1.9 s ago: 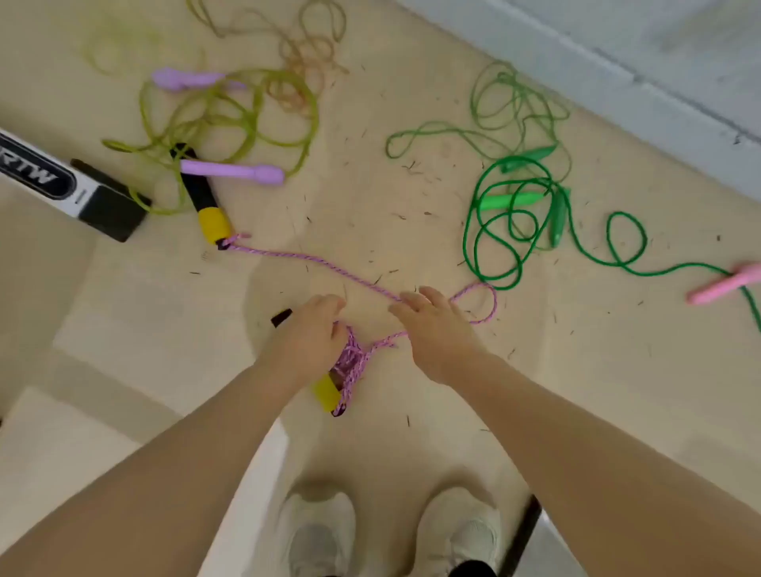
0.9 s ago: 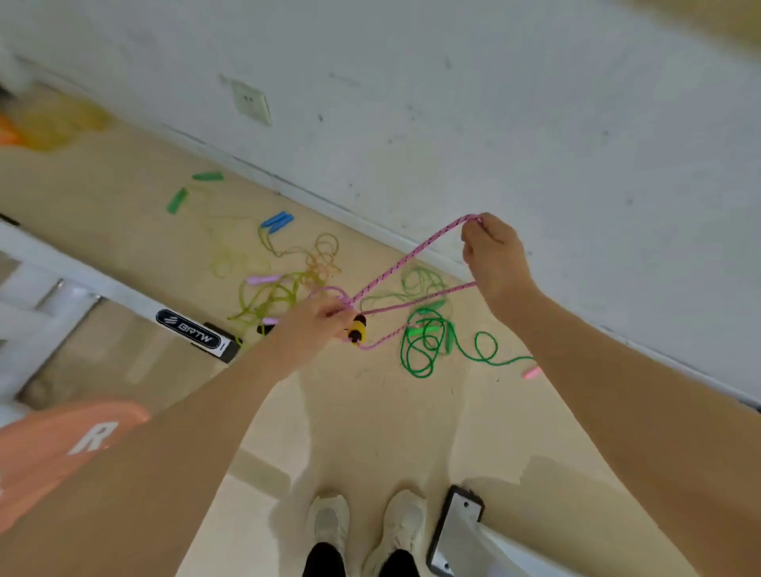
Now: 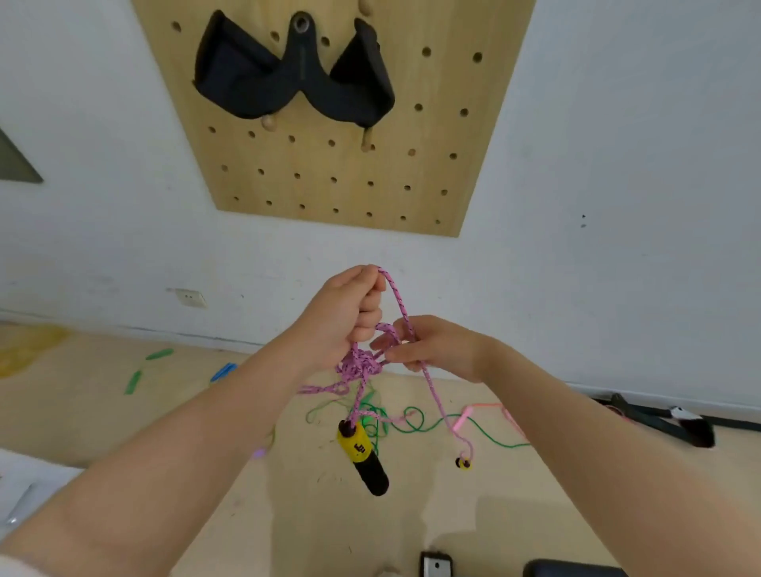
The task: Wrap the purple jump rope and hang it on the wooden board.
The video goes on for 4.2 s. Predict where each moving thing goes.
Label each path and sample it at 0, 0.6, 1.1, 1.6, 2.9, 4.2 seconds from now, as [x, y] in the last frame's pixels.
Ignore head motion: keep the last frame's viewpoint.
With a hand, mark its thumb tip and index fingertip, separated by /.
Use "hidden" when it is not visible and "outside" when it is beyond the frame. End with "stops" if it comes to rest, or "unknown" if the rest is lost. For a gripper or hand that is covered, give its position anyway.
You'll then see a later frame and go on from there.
purple jump rope with black and yellow handles: [361, 362] [412, 294] [413, 270] [387, 273] [395, 283] [443, 299]
left hand: [372, 268]/[377, 291] [407, 317]/[413, 297] [401, 264]/[412, 280] [376, 253]/[386, 264] [382, 264]/[373, 286] [446, 272]/[455, 258]
right hand: [380, 358]/[393, 353] [424, 237]/[439, 262] [436, 245]/[449, 223] [395, 339]/[402, 329] [394, 301]/[380, 294] [443, 278]/[431, 279]

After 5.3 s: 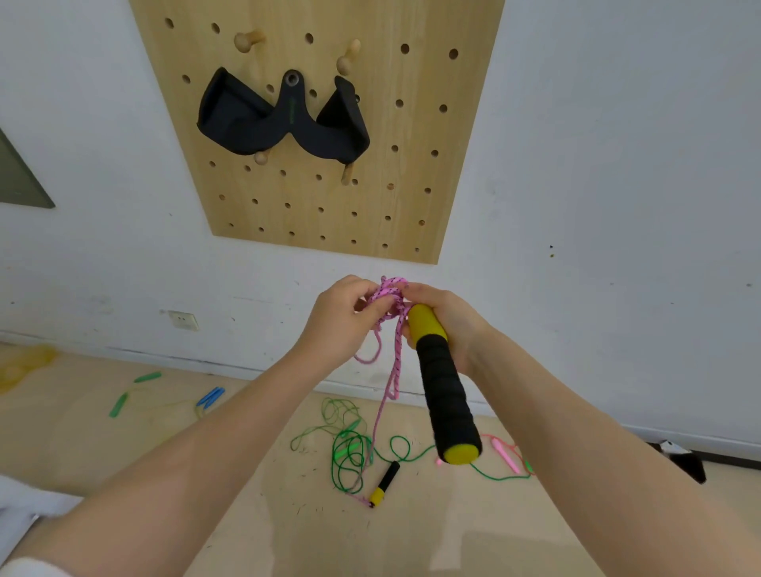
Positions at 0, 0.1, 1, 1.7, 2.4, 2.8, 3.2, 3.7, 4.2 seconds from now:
purple jump rope with black and yellow handles: [394, 300] [394, 305] [398, 323] [388, 312] [388, 323] [393, 386] [351, 362] [383, 323] [384, 326]
left hand: [391, 294]/[389, 303] [394, 297]/[400, 312] [394, 314]/[392, 299] [383, 304]/[390, 289] [370, 323]/[368, 317] [381, 318]/[385, 326] [377, 257]/[393, 265] [402, 353]/[366, 307] [374, 348]/[379, 308]
right hand: [398, 295]/[387, 300] [397, 284]/[388, 298] [393, 317]/[396, 306] [414, 314]/[387, 310] [396, 301]/[393, 298] [398, 305]/[391, 308] [344, 400]/[334, 371] [383, 317]/[385, 312] [427, 303]/[421, 306]

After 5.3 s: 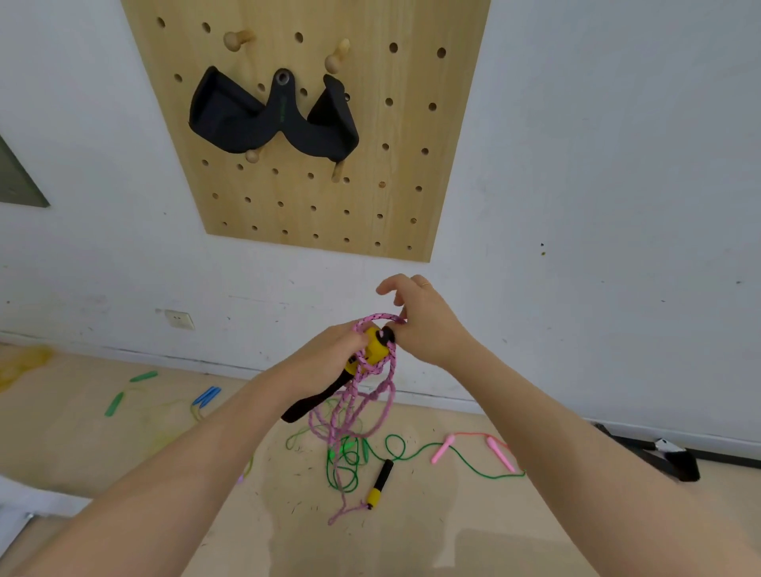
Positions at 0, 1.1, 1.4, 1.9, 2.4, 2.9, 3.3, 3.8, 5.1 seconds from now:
purple jump rope with black and yellow handles: [372, 363] [374, 330] [374, 329] [361, 322] [435, 317] [391, 234] [387, 278] [328, 231] [240, 268]
left hand: [376, 337]/[370, 352] [363, 309]/[346, 327] [365, 312]/[358, 318] [340, 304]/[332, 322] [320, 276]/[308, 257] [329, 227]/[338, 238] [375, 283]/[369, 304] [311, 251]/[311, 280] [258, 206]/[271, 186]
right hand: [389, 322]/[379, 291] [385, 290]/[383, 295] [388, 291]/[402, 298] [417, 267]/[416, 277] [425, 255]/[425, 264] [445, 236]/[453, 248] [393, 207]/[404, 234] [362, 208]/[358, 220] [245, 288]/[266, 306]

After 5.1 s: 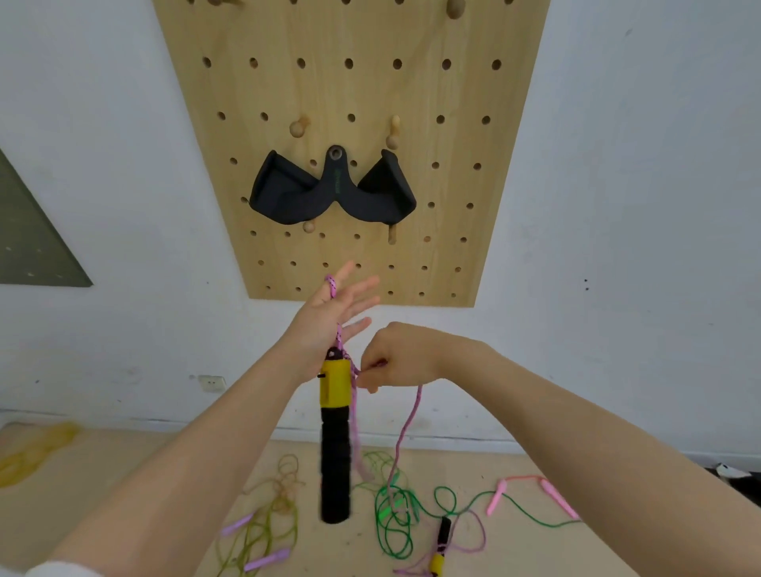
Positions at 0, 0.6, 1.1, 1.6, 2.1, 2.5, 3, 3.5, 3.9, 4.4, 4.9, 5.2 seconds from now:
purple jump rope with black and yellow handles: [345, 351] [349, 339] [356, 352] [378, 336] [338, 352] [327, 344] [319, 335] [284, 385] [295, 334] [315, 397] [326, 383] [321, 363]
left hand: [357, 287]/[361, 264] [355, 287]/[373, 346] [379, 314]/[348, 346] [363, 303]/[366, 326] [346, 302]/[349, 332] [336, 297]/[352, 329] [291, 292]/[300, 311] [314, 336]/[322, 377] [281, 300]/[329, 320] [309, 325]/[367, 374] [330, 318]/[312, 358] [326, 306]/[313, 352]
right hand: [356, 373]/[376, 388] [357, 316]/[358, 323] [358, 335]/[361, 340] [377, 299]/[381, 324] [362, 374]/[368, 383] [320, 289]/[328, 291] [339, 313]/[333, 335] [289, 380]/[294, 395] [342, 385]/[345, 407] [307, 334]/[337, 348] [319, 341]/[310, 336] [322, 334]/[333, 347]

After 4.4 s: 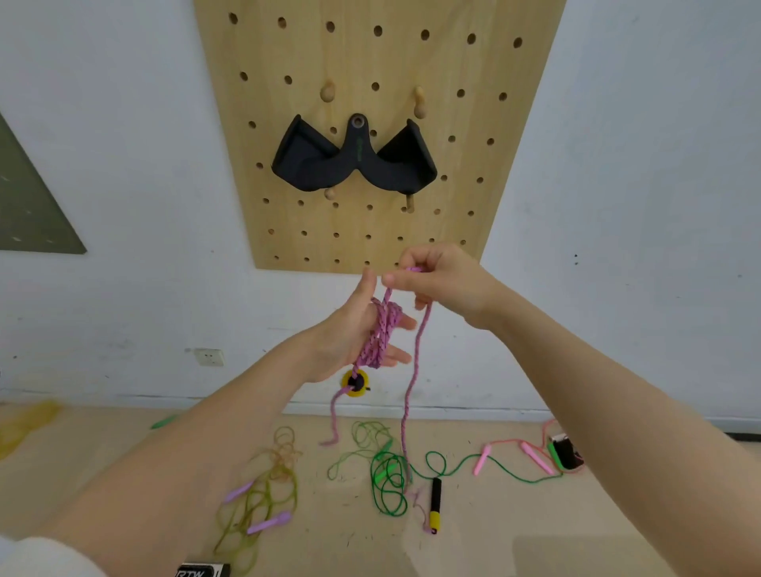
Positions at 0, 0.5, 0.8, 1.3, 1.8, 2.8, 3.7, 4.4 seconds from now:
purple jump rope with black and yellow handles: [379, 334] [385, 325] [380, 307] [384, 293] [354, 283] [340, 278] [350, 308] [363, 293]
left hand: [373, 270]/[415, 320] [388, 266]/[377, 300] [384, 256]/[377, 295] [374, 251]/[404, 277] [360, 243]/[376, 247] [327, 240]/[366, 258] [337, 281]/[371, 315] [345, 232]/[359, 292]
right hand: [377, 276]/[407, 287] [380, 286]/[365, 285] [378, 282]/[388, 294] [391, 267]/[380, 288] [400, 354]/[397, 346] [373, 359]/[361, 358] [375, 343]/[379, 352] [382, 281]/[364, 295]

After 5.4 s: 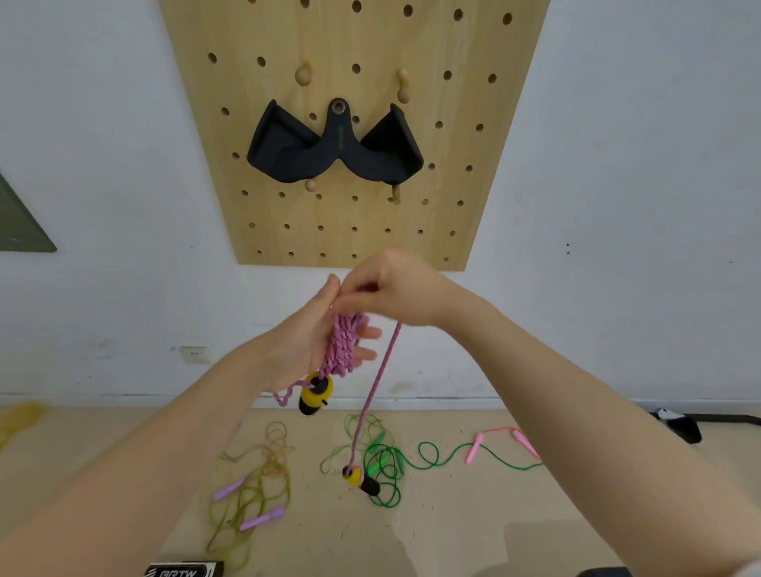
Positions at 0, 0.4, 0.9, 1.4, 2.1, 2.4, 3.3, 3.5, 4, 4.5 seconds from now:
purple jump rope with black and yellow handles: [344, 343] [347, 297] [348, 341] [312, 320] [346, 313] [334, 325] [352, 316] [357, 315] [375, 319] [359, 305]
left hand: [340, 277]/[382, 316] [329, 238]/[397, 280] [336, 282]/[386, 337] [322, 273]/[346, 290] [346, 260]/[367, 307] [334, 301]/[325, 319] [357, 297]/[346, 320] [372, 298]/[363, 323] [381, 317]/[363, 324] [342, 263]/[347, 283]
right hand: [332, 303]/[342, 312] [378, 322]/[368, 341] [358, 277]/[366, 287] [340, 374]/[341, 387] [372, 332]/[372, 353] [372, 374]/[354, 380] [360, 332]/[361, 339] [367, 327]/[365, 338] [386, 318]/[384, 309] [414, 368]/[421, 351]

